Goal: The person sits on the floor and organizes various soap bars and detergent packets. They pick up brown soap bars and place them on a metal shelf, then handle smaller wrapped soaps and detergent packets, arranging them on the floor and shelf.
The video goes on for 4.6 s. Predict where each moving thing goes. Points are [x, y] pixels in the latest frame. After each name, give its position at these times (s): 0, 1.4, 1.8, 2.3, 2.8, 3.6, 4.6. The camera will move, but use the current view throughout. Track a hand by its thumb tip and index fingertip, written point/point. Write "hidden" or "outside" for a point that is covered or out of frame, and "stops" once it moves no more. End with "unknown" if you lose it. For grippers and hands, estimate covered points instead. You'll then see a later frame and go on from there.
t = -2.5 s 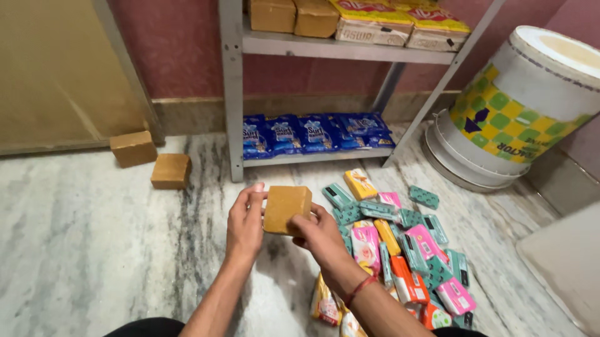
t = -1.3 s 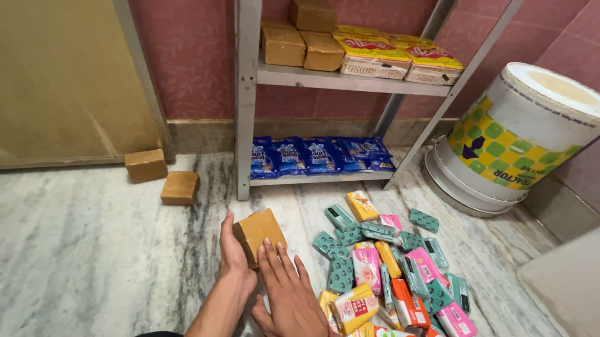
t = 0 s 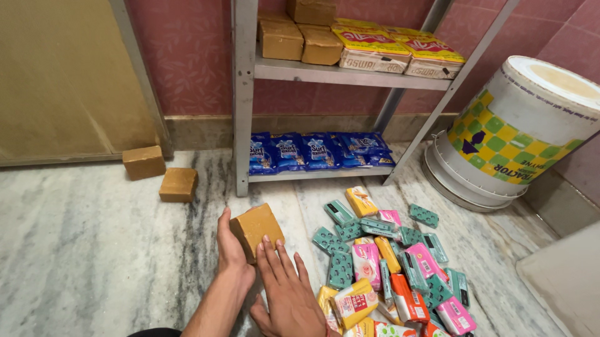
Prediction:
brown soap bar: [258, 231] [257, 231] [256, 230] [248, 230] [247, 227] [251, 230] outside
left hand: [224, 211]/[257, 208] [223, 211]/[256, 207] [223, 209]/[255, 206] [217, 213]/[248, 210] [211, 216]/[241, 208] [214, 217]/[242, 214] outside
right hand: [258, 305]/[264, 247] [260, 305]/[264, 247] [259, 304]/[263, 245] [271, 289]/[262, 225] [262, 287]/[256, 226] [252, 309]/[259, 237] [313, 44]/outside

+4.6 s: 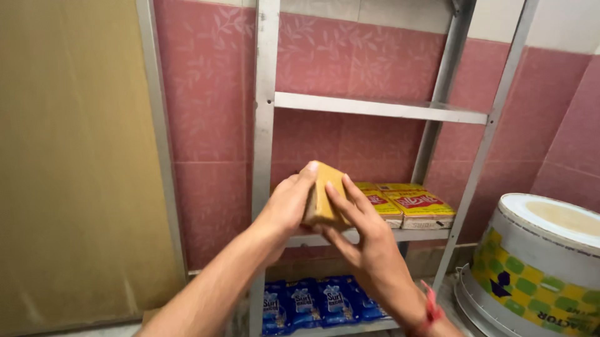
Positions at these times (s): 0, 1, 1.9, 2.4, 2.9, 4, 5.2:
left hand: [311, 166]/[329, 186] [311, 226]/[306, 193] [203, 297]/[211, 286] outside/[156, 299] [167, 336]/[155, 319] outside outside
right hand: [322, 233]/[327, 186] [335, 203]/[341, 183] [276, 252]/[278, 209] outside outside/[197, 322] outside outside

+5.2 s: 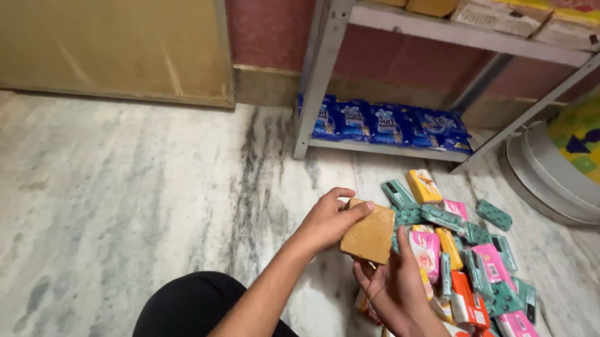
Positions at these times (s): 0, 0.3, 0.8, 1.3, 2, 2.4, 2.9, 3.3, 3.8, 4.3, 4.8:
brown soap bar: [368, 231] [378, 215] [407, 188] [319, 197] [506, 129] [369, 242] [376, 159] [391, 262] [323, 180] [517, 174] [299, 182]
left hand: [366, 208]/[351, 196] [361, 198]/[358, 195] [353, 201]/[354, 211] [295, 162]/[321, 167] [269, 160]/[311, 157] [357, 178]/[369, 180] [260, 155]/[320, 142] [356, 177]/[373, 174] [262, 156]/[308, 152] [281, 155]/[328, 154] [283, 147]/[300, 148]
right hand: [401, 228]/[366, 226] [419, 237]/[368, 222] [447, 201]/[398, 183] [401, 184]/[376, 189] [486, 147]/[481, 116] [415, 210]/[369, 205] [378, 131]/[406, 91] [440, 209]/[394, 193] [351, 148]/[381, 123] outside/[520, 133] [305, 190]/[334, 160]

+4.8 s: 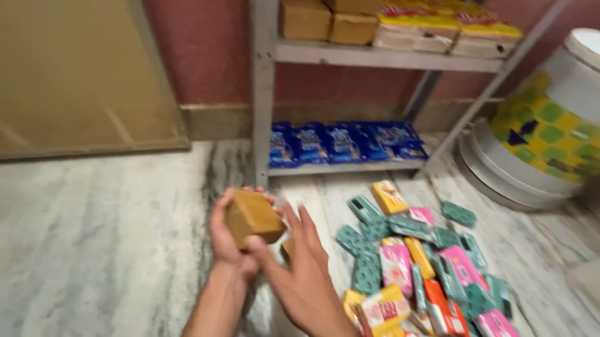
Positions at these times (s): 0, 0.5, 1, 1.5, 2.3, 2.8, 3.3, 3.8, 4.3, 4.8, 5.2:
brown soap bar: [254, 218] [327, 159] outside outside outside stops
brown soap bar: [288, 249] hidden hidden hidden hidden hidden outside [314, 261] [344, 180] [401, 220] [277, 239]
left hand: [229, 188]/[249, 184] [311, 135]/[313, 115] outside outside [211, 60]/[211, 54] [228, 192]/[229, 190] [220, 202]/[251, 199] [293, 222]/[306, 211] [218, 212]/[263, 202] [269, 199]/[301, 199] [230, 206]/[278, 196]
right hand: [252, 235]/[282, 194] [313, 171]/[338, 143] outside outside [292, 144]/[285, 138] [275, 191]/[280, 173] [352, 95]/outside [345, 238]/[309, 239] [390, 198]/[390, 164] [464, 214]/[410, 198] [312, 217]/[339, 183]

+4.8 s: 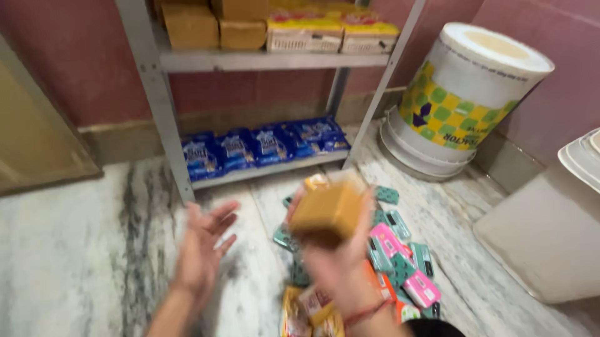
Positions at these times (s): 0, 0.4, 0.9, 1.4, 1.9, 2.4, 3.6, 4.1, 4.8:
brown soap bar: [326, 212] [207, 250] [467, 99] [249, 275] [361, 71] [348, 226] [180, 235] [471, 105] [419, 187]
left hand: [193, 212]/[233, 207] [151, 225]/[207, 208] [149, 209]/[213, 188] [219, 224]/[259, 207] [136, 229]/[206, 199] [162, 206]/[225, 185] [147, 221]/[188, 194] [141, 218]/[195, 196] [161, 210]/[217, 197]
right hand: [374, 196]/[328, 190] [234, 222]/[264, 185] [500, 131]/[429, 102] [307, 244]/[268, 243] [297, 174]/[307, 134] [401, 198]/[355, 180] [228, 277]/[252, 213] [449, 131]/[424, 93] [419, 201]/[388, 173]

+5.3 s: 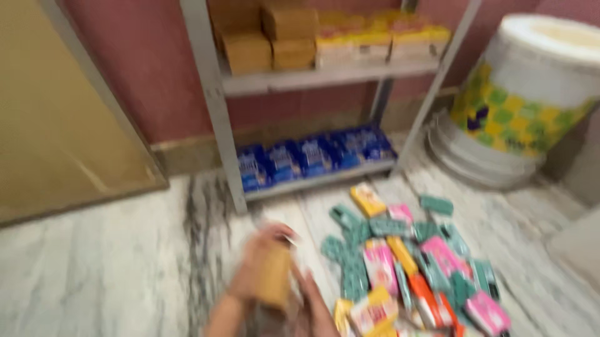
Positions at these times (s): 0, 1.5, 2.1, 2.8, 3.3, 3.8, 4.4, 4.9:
brown soap bar: [273, 274] [250, 49] [255, 52] stops
left hand: [269, 240]/[286, 237] [165, 38]/[183, 48] outside unknown
right hand: [304, 261]/[296, 255] [253, 48]/[256, 32] [278, 117]/[301, 96] unknown

